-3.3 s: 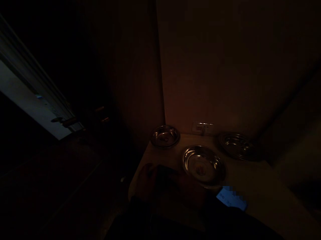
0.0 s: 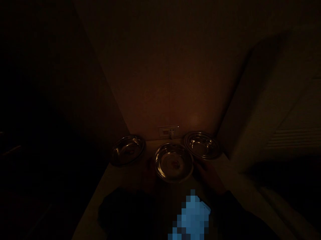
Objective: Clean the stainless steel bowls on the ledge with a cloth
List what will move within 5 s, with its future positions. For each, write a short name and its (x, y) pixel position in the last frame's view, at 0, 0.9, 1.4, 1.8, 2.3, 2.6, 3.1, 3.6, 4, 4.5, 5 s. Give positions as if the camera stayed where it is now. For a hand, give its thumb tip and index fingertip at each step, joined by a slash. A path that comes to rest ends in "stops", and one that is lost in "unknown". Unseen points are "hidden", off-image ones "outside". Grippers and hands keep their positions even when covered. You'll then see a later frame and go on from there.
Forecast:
wide stainless steel bowl: (174, 163) (174, 170) stops
stack of nested steel bowls: (202, 145) (202, 145) (201, 146) (202, 143) (191, 141) (179, 148) (172, 158) (173, 160) stops
left hand: (152, 160)/(156, 157) (177, 139)/(179, 141) (188, 137)/(188, 136) (186, 135)/(187, 133) (171, 134)/(170, 132) (158, 141)/(159, 139) (152, 152)/(152, 149) (152, 154)/(152, 152) (152, 155)/(150, 152) (152, 154)/(151, 152) (153, 155)/(156, 156)
right hand: (193, 160)/(188, 155) (221, 140)/(218, 143) (218, 144)/(218, 147) (222, 139)/(218, 141) (213, 135)/(208, 139) (200, 139)/(199, 145) (192, 148)/(191, 152) (191, 150)/(191, 155) (191, 151)/(191, 157) (190, 152)/(190, 156) (188, 153)/(184, 151)

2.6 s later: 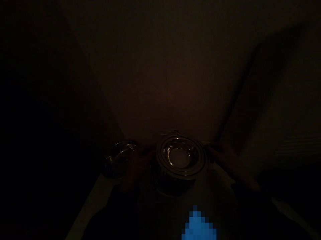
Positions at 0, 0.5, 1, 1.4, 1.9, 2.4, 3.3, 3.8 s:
wide stainless steel bowl: (173, 186) (173, 186) (173, 186) (173, 186) (173, 186) (174, 182) (193, 171) (200, 161)
stack of nested steel bowls: (181, 156) (173, 168) (173, 170) (173, 171) (172, 171) (172, 171) (193, 163) (201, 153)
left hand: (156, 149)/(158, 146) (149, 161)/(150, 156) (150, 163)/(150, 160) (149, 163)/(147, 159) (149, 162)/(148, 159) (151, 164)/(154, 164) (172, 158)/(175, 160) (182, 150)/(185, 153)
right hand: (205, 145)/(202, 152) (194, 155)/(193, 160) (194, 158)/(194, 163) (193, 159)/(193, 165) (193, 160)/(192, 164) (191, 160)/(185, 159) unknown

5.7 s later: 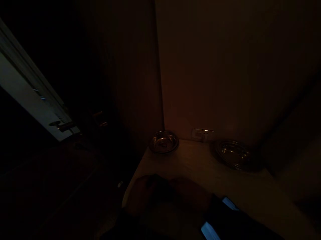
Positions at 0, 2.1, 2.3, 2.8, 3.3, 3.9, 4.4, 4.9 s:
steel bowl with sticker: (164, 141) (162, 134) (162, 131) (170, 133) (193, 146) (204, 152) (200, 169) (201, 171)
left hand: (154, 181)/(153, 178) (151, 141)/(153, 142) (150, 139)/(150, 138) (149, 141)/(151, 137) (169, 142)/(169, 140) (178, 148)/(176, 145) (180, 159)/(180, 158) (183, 166)/(182, 162)
right hand: (172, 195)/(166, 189) (176, 137)/(176, 135) (177, 136)/(177, 137) (191, 140)/(188, 136) (216, 139)/(210, 139) (228, 147)/(221, 144) (215, 162)/(213, 166) (218, 170)/(218, 178)

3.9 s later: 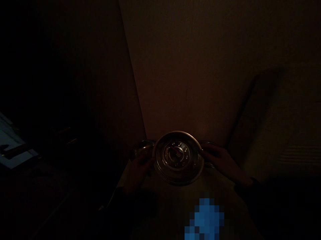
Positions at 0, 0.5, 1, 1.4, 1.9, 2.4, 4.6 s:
steel bowl with sticker: (178, 158) (178, 175) (179, 176) (179, 176) (175, 179) (175, 179) (180, 172)
dark green cloth: (144, 205) (144, 205) (144, 205) (144, 205) (145, 207) (158, 206) (205, 162)
left hand: (156, 157)/(156, 154) (161, 168)/(162, 166) (164, 174)/(164, 169) (142, 176)/(141, 173) (135, 202)/(134, 197) (145, 191)/(148, 187) (168, 158)/(171, 158)
right hand: (199, 150)/(194, 148) (192, 165)/(192, 168) (195, 172)/(196, 179) (199, 171)/(201, 180) (186, 176)/(184, 178) (156, 207)/(152, 176) (203, 153)/(202, 149)

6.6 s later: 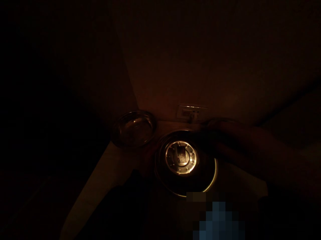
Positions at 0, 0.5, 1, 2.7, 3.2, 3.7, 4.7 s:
dark green cloth: hidden (207, 142) (204, 144) (185, 170) (188, 170) (179, 176) (181, 175)

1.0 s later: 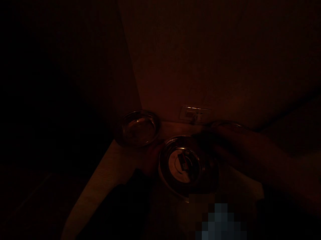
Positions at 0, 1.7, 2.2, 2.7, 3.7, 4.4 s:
dark green cloth: (208, 145) (188, 171) (191, 171) (182, 176) (184, 176) (179, 178)
right hand: (213, 144)/(205, 134) (185, 168)/(177, 157) (186, 165)/(178, 155) (180, 175)/(166, 167) (177, 169)/(171, 165) (177, 184)/(167, 179)

